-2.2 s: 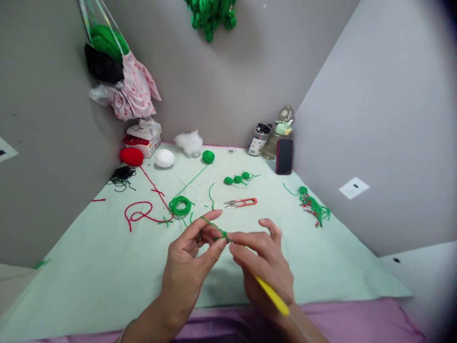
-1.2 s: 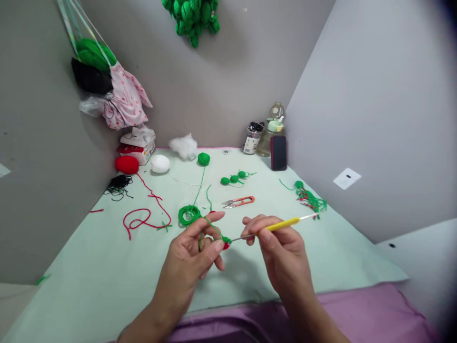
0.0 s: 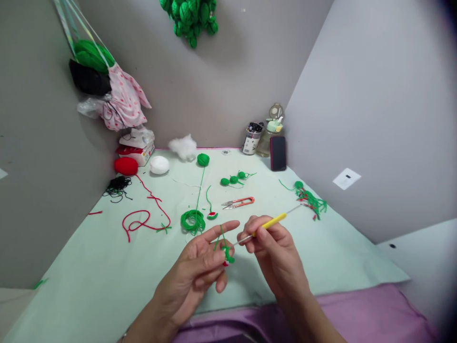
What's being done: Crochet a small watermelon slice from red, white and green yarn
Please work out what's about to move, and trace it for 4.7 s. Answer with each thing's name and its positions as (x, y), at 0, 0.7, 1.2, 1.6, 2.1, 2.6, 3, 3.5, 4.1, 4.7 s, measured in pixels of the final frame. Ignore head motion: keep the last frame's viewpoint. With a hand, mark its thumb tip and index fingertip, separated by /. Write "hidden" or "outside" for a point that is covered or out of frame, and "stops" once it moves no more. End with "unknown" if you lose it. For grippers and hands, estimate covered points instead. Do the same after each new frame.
yellow-handled crochet hook: (271, 223) (258, 279) (282, 236) (275, 229) (281, 241) (270, 230) (278, 221) (275, 235) (287, 229) (292, 251)
crocheted watermelon slice: (227, 256) (225, 244) (221, 236) (224, 240) (222, 242) (226, 241) (227, 246) (239, 258) (220, 236) (222, 237)
loose green yarn: (192, 222) (192, 222) (192, 221) (193, 223) (196, 223) (199, 224) (202, 225) (212, 222) (211, 222) (209, 223)
left hand: (232, 248)/(237, 223) (229, 232)/(225, 215) (227, 231)/(220, 213) (227, 234)/(222, 214) (229, 231)/(225, 216) (229, 230)/(218, 208) (232, 233)/(227, 217) (244, 248)/(235, 215) (220, 224)/(219, 212) (224, 223)/(218, 213)
right hand: (256, 226)/(249, 234) (238, 243)/(226, 240) (248, 233)/(238, 235) (250, 228)/(241, 233) (247, 232)/(236, 236) (243, 229)/(234, 232) (256, 223)/(249, 228) (246, 224)/(238, 227) (259, 224)/(250, 228) (254, 242)/(248, 248)

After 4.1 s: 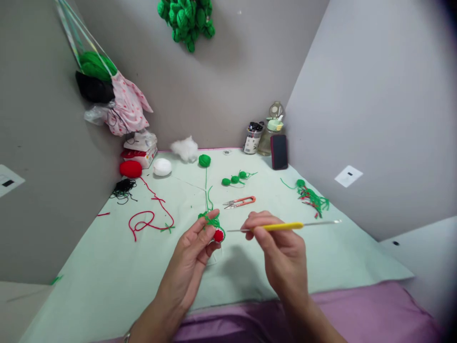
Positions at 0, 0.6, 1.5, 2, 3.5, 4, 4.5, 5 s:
yellow-handled crochet hook: (279, 227) (283, 247) (250, 286) (270, 284) (258, 240) (266, 224) (262, 236) (245, 225)
crocheted watermelon slice: (218, 234) (220, 236) (223, 236) (223, 242) (225, 250) (225, 251) (229, 246) (216, 224)
loose green yarn: (209, 221) (207, 222) (206, 227) (205, 227) (206, 230) (206, 231) (204, 223) (215, 236)
left hand: (218, 223)/(217, 212) (221, 223)/(217, 212) (221, 229)/(212, 214) (219, 230)/(216, 216) (231, 248)/(220, 210) (228, 251)/(229, 221) (233, 244)/(230, 227) (218, 207)/(210, 210)
right hand: (253, 223)/(245, 227) (250, 240)/(242, 245) (237, 249)/(218, 246) (241, 252)/(231, 255) (235, 246)/(233, 246) (254, 225)/(250, 230) (241, 236)/(233, 235) (222, 221)/(210, 211)

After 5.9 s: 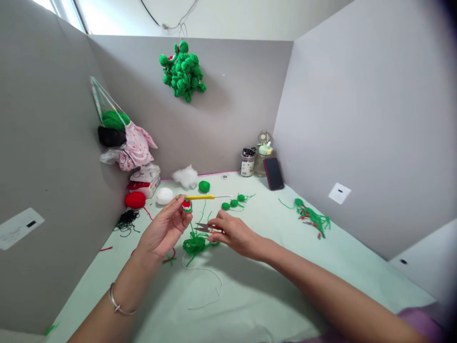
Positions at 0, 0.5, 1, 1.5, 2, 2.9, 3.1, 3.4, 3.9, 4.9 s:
yellow-handled crochet hook: (201, 197) (205, 196) (211, 205) (242, 229) (237, 229) (239, 230) (237, 230) (236, 232) (235, 235) (241, 233)
crocheted watermelon slice: (187, 206) (192, 204) (197, 211) (223, 229) (222, 227) (226, 232) stops
orange thread snips: (212, 229) (217, 228) (231, 219) (230, 223) (230, 229) hidden hidden hidden hidden hidden
loose green yarn: (194, 245) (193, 244) (188, 237) stops
left hand: (181, 201)/(181, 196) (189, 197)/(186, 196) (197, 207)/(194, 204) (225, 226)/(220, 222) (226, 226)/(222, 229) (227, 236)/(225, 233) (223, 236)/(225, 233) (221, 234)/(224, 233) (220, 235)/(221, 232) (226, 229)/(224, 227)
right hand: (208, 236)/(206, 228) (213, 234)/(211, 230) (222, 226)/(220, 214) (231, 230)/(219, 223) (223, 236)/(222, 228) (226, 229)/(228, 231) (224, 232)/(225, 231) (226, 234)/(224, 231) (223, 237)/(222, 232) (223, 233)/(228, 231)

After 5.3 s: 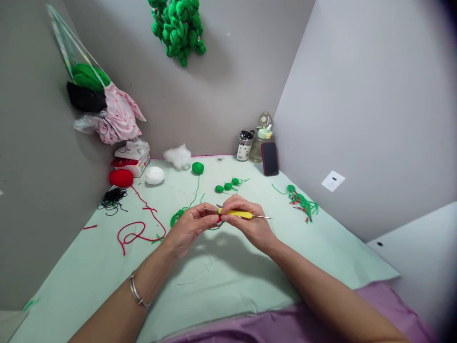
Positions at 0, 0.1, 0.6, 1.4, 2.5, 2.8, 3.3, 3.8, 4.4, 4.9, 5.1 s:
yellow-handled crochet hook: (238, 214) (238, 216) (235, 213) (235, 211) (239, 201) (241, 197) (234, 210) (232, 212) (231, 214) (237, 213) (236, 212)
crocheted watermelon slice: (219, 218) (218, 220) (218, 223) (219, 222) (228, 214) (225, 208) (218, 213) (217, 214) (215, 213) (219, 214) (218, 214)
left hand: (222, 216)/(220, 213) (222, 216)/(220, 214) (222, 216)/(219, 217) (219, 216)/(219, 217) (202, 200)/(199, 206) (204, 204)/(204, 206) (216, 211)/(217, 218) (214, 215)/(216, 213) (218, 213)/(217, 210) (220, 208)/(215, 213) (222, 211)/(211, 212)
right hand: (220, 216)/(222, 217) (220, 217)/(220, 218) (219, 216)/(219, 215) (220, 218)/(223, 216) (229, 205)/(232, 207) (225, 199)/(228, 202) (218, 212)/(217, 213) (218, 214)/(218, 214) (217, 216)/(218, 212) (219, 211)/(219, 210) (219, 214)/(222, 211)

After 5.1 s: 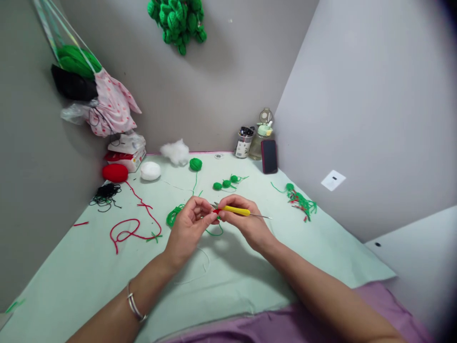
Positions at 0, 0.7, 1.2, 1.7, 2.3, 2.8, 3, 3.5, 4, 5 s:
yellow-handled crochet hook: (236, 211) (259, 237) (250, 260) (257, 283) (243, 313) (243, 312) (259, 307) (259, 294) (250, 229) (256, 305)
crocheted watermelon slice: (217, 212) (227, 245) (222, 250) (215, 244) (210, 241) (206, 237) (205, 236) (203, 233) (206, 235) (206, 237)
left hand: (221, 210)/(209, 210) (128, 178)/(173, 193) (223, 242)/(223, 218) (223, 242)/(213, 211) (207, 242)/(195, 212) (200, 244)/(189, 216) (198, 246)/(192, 221) (196, 242)/(196, 224) (198, 240)/(201, 223) (199, 242)/(200, 224)
right hand: (217, 212)/(221, 209) (231, 244)/(237, 244) (227, 253)/(220, 257) (231, 253)/(214, 254) (221, 268)/(209, 254) (221, 274)/(203, 269) (234, 280)/(214, 271) (229, 267)/(211, 261) (233, 231)/(223, 234) (227, 270)/(209, 263)

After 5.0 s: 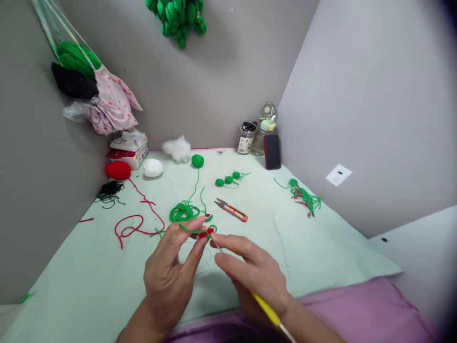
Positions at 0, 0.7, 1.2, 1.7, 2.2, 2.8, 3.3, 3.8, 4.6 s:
yellow-handled crochet hook: (258, 300) (237, 295) (274, 290) (272, 257) (274, 266) (275, 264) (268, 266) (253, 313) (270, 318)
crocheted watermelon slice: (207, 232) (214, 239) (213, 242) (213, 240) (215, 240) (216, 241) (222, 246) (218, 241) (219, 245)
left hand: (200, 238)/(201, 220) (213, 237)/(202, 206) (218, 241)/(212, 210) (216, 239)/(215, 216) (220, 237)/(216, 210) (218, 237)/(214, 211) (228, 245)/(215, 210) (218, 240)/(199, 209) (218, 246)/(208, 215)
right hand: (229, 265)/(211, 258) (228, 257)/(207, 262) (239, 264)/(222, 259) (246, 252)/(232, 247) (245, 256)/(230, 252) (246, 256)/(233, 251) (238, 253)/(224, 250) (228, 273)/(216, 264) (232, 279)/(224, 260)

